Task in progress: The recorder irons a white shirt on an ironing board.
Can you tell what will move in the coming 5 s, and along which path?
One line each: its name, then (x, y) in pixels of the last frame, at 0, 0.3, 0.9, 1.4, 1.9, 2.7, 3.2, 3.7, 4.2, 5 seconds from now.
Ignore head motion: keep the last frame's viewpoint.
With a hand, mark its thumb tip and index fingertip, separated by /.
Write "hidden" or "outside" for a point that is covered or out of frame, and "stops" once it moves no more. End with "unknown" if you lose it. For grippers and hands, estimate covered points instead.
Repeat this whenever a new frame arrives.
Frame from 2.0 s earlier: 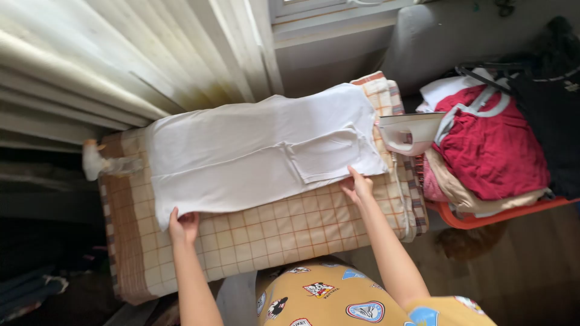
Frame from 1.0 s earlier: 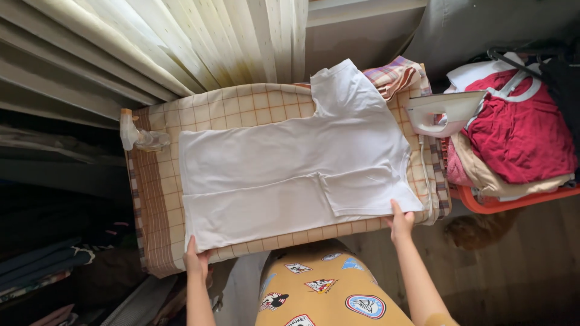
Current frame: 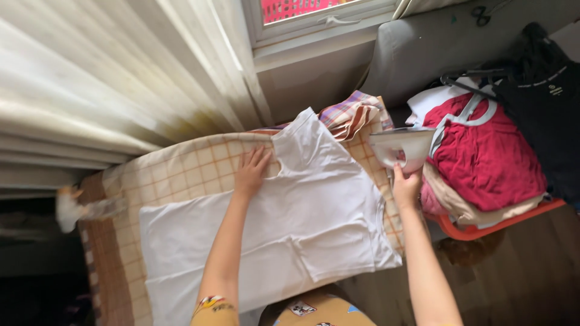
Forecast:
white T-shirt: (272, 231) (277, 211) (278, 219) (277, 225) (277, 220) (276, 210) (265, 214) (264, 219) (264, 224) (267, 226)
pink and white iron: (401, 150) (410, 119) (364, 156) (352, 153) (332, 157) (340, 155) (307, 120) (305, 113) (282, 141) (313, 128)
left hand: (263, 166)/(268, 152) (293, 124)/(296, 105) (290, 136)/(280, 139) (281, 167)/(275, 175) (271, 143)/(265, 138) (286, 102)/(273, 92) (267, 134)/(260, 139) (263, 139)/(254, 143) (276, 182)/(274, 188) (275, 196)/(271, 193)
right hand: (394, 163)/(408, 155) (406, 148)/(417, 139) (354, 182)/(363, 173) (346, 169)/(356, 164) (329, 175)/(338, 170) (333, 175)/(345, 172) (303, 126)/(317, 127) (302, 111)/(312, 112) (277, 149)/(293, 144) (316, 139)/(327, 131)

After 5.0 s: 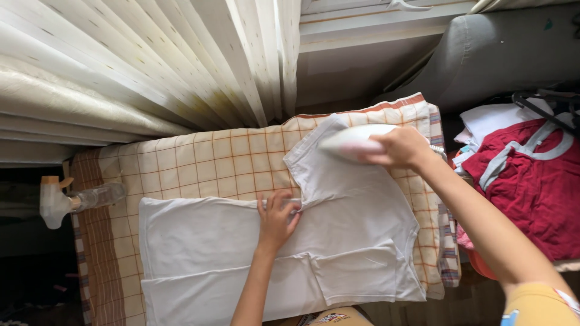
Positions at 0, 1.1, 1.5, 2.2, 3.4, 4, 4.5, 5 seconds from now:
white T-shirt: (285, 246) (284, 242) (284, 242) (299, 237) (310, 227) (305, 226) (300, 223) (291, 225)
pink and white iron: (362, 145) (366, 145) (412, 132) (425, 134) (425, 134) (425, 134) (404, 100) (352, 127)
left hand: (300, 215)/(296, 211) (247, 155)/(235, 135) (249, 150)/(240, 130) (346, 117)/(336, 111) (345, 97)/(349, 94) (332, 108)/(327, 104) (317, 145)/(312, 128) (296, 132)/(291, 135)
right hand: (363, 159)/(377, 149) (360, 138)/(378, 146) (412, 123)/(433, 125) (402, 196)/(406, 194) (404, 193)/(407, 189) (419, 197)/(423, 202) (414, 107)/(420, 94) (350, 130)/(372, 121)

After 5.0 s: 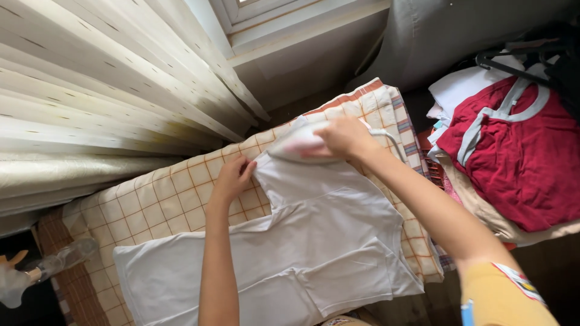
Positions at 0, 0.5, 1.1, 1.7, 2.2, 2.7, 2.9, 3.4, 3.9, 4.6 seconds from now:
white T-shirt: (267, 260) (273, 265) (271, 272) (271, 272) (274, 267) (276, 262) (275, 259) (275, 262) (271, 269) (263, 273)
pink and white iron: (310, 145) (335, 133) (304, 160) (376, 143) (383, 143) (383, 143) (383, 143) (380, 133) (298, 162) (317, 155)
left hand: (255, 163)/(251, 166) (280, 204)/(275, 208) (272, 227)/(267, 232) (259, 177)/(251, 171) (288, 128)/(283, 130) (278, 135)/(267, 142) (270, 154)/(263, 163) (270, 182)/(264, 187) (266, 186)/(256, 187) (266, 190)/(246, 189)
right hand: (302, 154)/(325, 138) (322, 136)/(341, 122) (298, 161)/(318, 162) (371, 140)/(392, 132) (390, 220)/(395, 224) (343, 209)/(336, 198) (306, 190)/(316, 160) (379, 132)/(397, 126) (292, 161)/(306, 159) (311, 152)/(325, 147)

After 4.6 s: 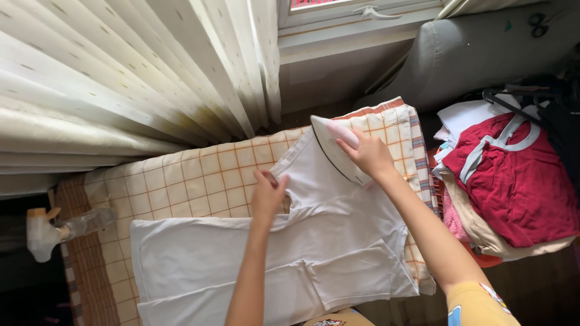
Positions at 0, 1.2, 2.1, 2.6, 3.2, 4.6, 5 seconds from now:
white T-shirt: (276, 254) (273, 263) (276, 266) (276, 266) (281, 266) (293, 251) (287, 251)
pink and white iron: (343, 149) (319, 185) (331, 162) (306, 187) (346, 164) (350, 244) (379, 204)
left hand: (287, 177)/(267, 173) (284, 233)/(280, 232) (286, 237)/(279, 231) (283, 236)/(279, 238) (286, 243)/(283, 242) (362, 127)/(356, 123) (308, 175)/(291, 187)
right hand: (339, 144)/(351, 143) (323, 208)/(332, 190) (327, 166)/(349, 160) (302, 206)/(316, 190) (338, 174)/(353, 161) (339, 268)/(355, 255) (377, 218)/(393, 210)

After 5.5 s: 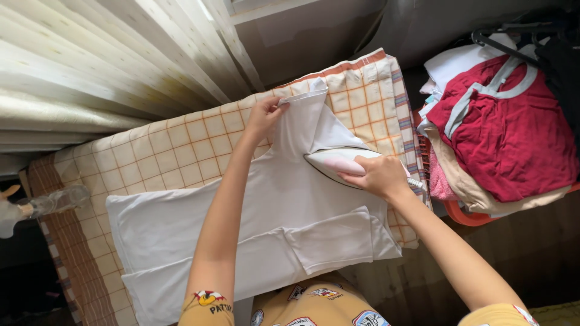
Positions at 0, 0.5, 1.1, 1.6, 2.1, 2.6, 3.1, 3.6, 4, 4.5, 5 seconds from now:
white T-shirt: (259, 221) (249, 222) (250, 217) (245, 216) (238, 224) (227, 230) (240, 220) (240, 210) (245, 214) (232, 226) (222, 228)
pink and white iron: (349, 168) (279, 173) (272, 176) (251, 183) (229, 206) (201, 220) (134, 225) (120, 263) (125, 227) (262, 183) (258, 212)
left hand: (288, 105)/(289, 103) (266, 104)/(264, 102) (215, 172)/(209, 171) (156, 198)/(150, 193) (108, 214)/(107, 215) (94, 215)/(90, 215) (125, 257)/(126, 260) (129, 288)/(138, 285) (126, 278)/(133, 272) (106, 211)/(113, 209) (84, 215)/(92, 209)
right hand: (342, 176)/(362, 173) (264, 179)/(287, 177) (261, 176)/(283, 178) (241, 187)/(265, 188) (218, 212)/(240, 207) (190, 236)/(208, 220) (122, 238)/(145, 226) (105, 292)/(125, 271) (105, 236)/(130, 227) (254, 182)/(278, 182) (254, 230)/(260, 211)

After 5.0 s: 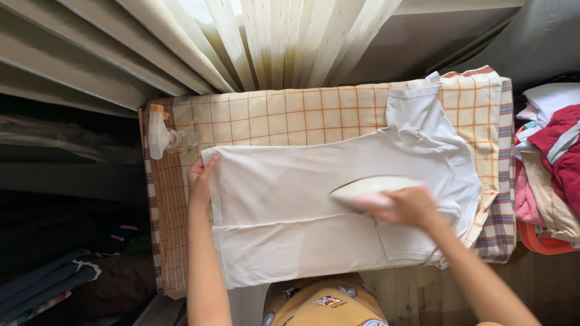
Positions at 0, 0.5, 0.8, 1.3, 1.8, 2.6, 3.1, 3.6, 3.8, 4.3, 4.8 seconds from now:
white T-shirt: (344, 203) (351, 202) (352, 203) (359, 200) (358, 199) (348, 200) (340, 200) (336, 200) (336, 199) (343, 201) (348, 207)
pink and white iron: (379, 197) (367, 178) (381, 195) (386, 169) (393, 157) (310, 160) (236, 160) (215, 175) (222, 178) (265, 190) (385, 165)
left hand: (215, 157)/(218, 154) (268, 149)/(266, 143) (345, 154)/(340, 147) (337, 154)/(320, 152) (260, 154)/(251, 149) (227, 186)/(219, 193) (221, 225)/(223, 226) (223, 252)/(225, 246) (223, 249)/(222, 240) (219, 192)/(218, 192) (221, 156)/(218, 157)
right hand: (374, 212)/(379, 196) (361, 187)/(375, 178) (372, 214)/(391, 207) (373, 176)/(392, 178) (387, 159)/(404, 162) (296, 169)/(318, 165) (221, 176)/(243, 167) (198, 187)/(220, 179) (202, 188)/(222, 181) (252, 193)/(269, 190) (384, 166)/(402, 166)

